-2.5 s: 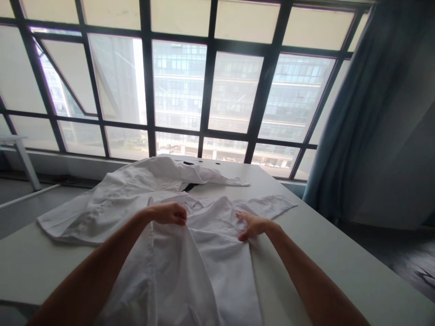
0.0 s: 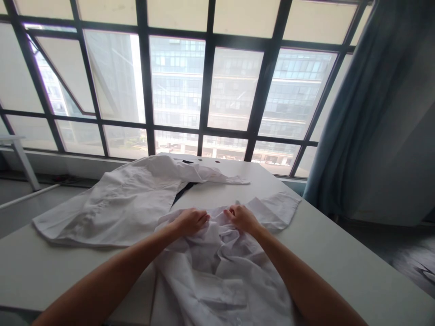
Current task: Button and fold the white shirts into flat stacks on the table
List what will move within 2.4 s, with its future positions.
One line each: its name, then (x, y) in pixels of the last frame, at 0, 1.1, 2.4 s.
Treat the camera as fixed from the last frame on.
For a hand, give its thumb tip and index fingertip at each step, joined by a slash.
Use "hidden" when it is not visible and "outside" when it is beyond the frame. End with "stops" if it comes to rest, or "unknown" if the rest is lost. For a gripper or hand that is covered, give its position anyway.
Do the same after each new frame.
white button-up shirt: (221, 263) (213, 268) (217, 265)
right hand: (224, 212)/(229, 221) (198, 234)/(189, 229) (227, 212)/(229, 209)

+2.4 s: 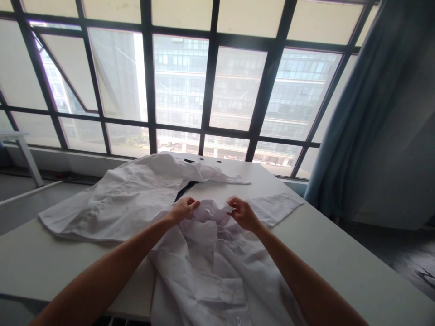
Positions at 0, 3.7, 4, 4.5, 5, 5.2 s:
white button-up shirt: (217, 263) hidden (131, 193) stops

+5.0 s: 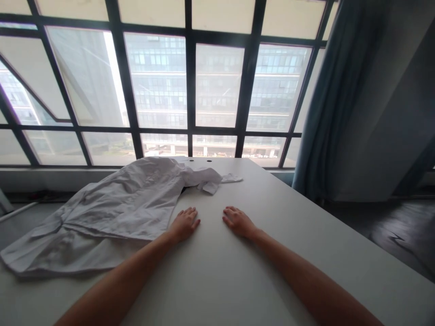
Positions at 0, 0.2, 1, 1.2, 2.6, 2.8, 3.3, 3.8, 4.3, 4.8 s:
white button-up shirt: (116, 210) (116, 210) (116, 210) (115, 210) (212, 240) (212, 239) (217, 241) (216, 237) (213, 238) (207, 211)
left hand: (198, 221)/(198, 213) (198, 221)/(198, 213) (187, 216)/(184, 217) (164, 215)/(163, 214) (183, 229)/(186, 215) (182, 232)/(186, 216) (179, 231)/(181, 230) (162, 234)/(180, 221) (177, 259)/(187, 261) (168, 198)/(168, 200)
right hand: (224, 218)/(223, 212) (224, 218)/(223, 214) (228, 221)/(227, 225) (228, 223)/(227, 226) (255, 206)/(258, 202) (243, 212)/(244, 209) (247, 207)/(246, 201) (261, 228)/(243, 223) (250, 238)/(244, 234) (252, 205)/(250, 209)

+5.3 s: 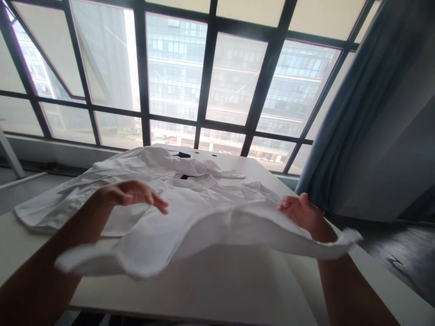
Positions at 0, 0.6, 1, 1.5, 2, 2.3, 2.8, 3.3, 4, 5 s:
white button-up shirt: (214, 222) (209, 250) stops
left hand: (150, 188)/(157, 194) (170, 237)/(184, 212) (199, 232)/(204, 218) (205, 212)/(203, 216) (206, 214)/(205, 219) (210, 214)/(204, 218) (213, 210)/(204, 215) (214, 209)/(206, 213) (215, 205)/(205, 216) (206, 207)/(205, 208)
right hand: (290, 192)/(272, 207) (252, 221)/(250, 212) (234, 213)/(236, 213) (207, 215)/(212, 219) (206, 211)/(210, 214) (211, 215)/(212, 216) (211, 207)/(212, 211) (208, 210)/(209, 214) (207, 212)/(208, 212) (211, 208)/(213, 212)

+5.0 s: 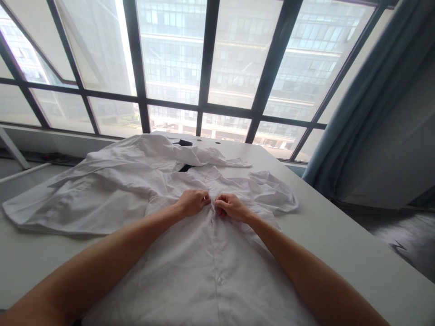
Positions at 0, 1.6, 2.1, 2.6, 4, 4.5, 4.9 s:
white button-up shirt: (214, 249) (212, 239) (213, 240) (213, 237) (209, 220) stops
left hand: (209, 200)/(208, 201) (204, 197)/(200, 188) unknown
right hand: (216, 201)/(217, 205) (283, 196)/(282, 190) (319, 195)/(332, 183) (244, 200)/(244, 191) (217, 181)/(213, 178) (207, 190)/(199, 190) (204, 184)/(205, 186)

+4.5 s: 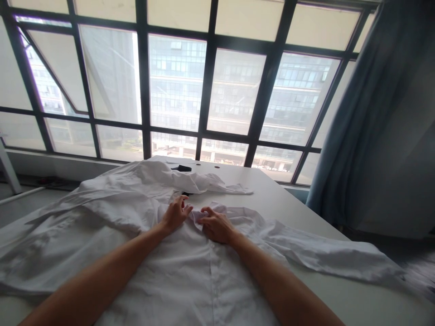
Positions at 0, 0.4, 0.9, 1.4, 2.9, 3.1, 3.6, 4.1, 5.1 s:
left hand: (190, 207)/(189, 201) (188, 204)/(189, 202) (191, 200)/(186, 196) (192, 203)/(189, 197) (196, 208)/(199, 201) (199, 210)/(198, 207) (192, 200)/(195, 200) (194, 202)/(197, 198) (206, 217)/(204, 218)
right hand: (206, 225)/(197, 225) (202, 218)/(204, 220) (208, 213)/(211, 199) (224, 209)/(222, 199) (227, 201)/(225, 198) (225, 200)/(224, 196) (222, 218)/(225, 218) (219, 219)/(223, 221) (219, 209)/(219, 198)

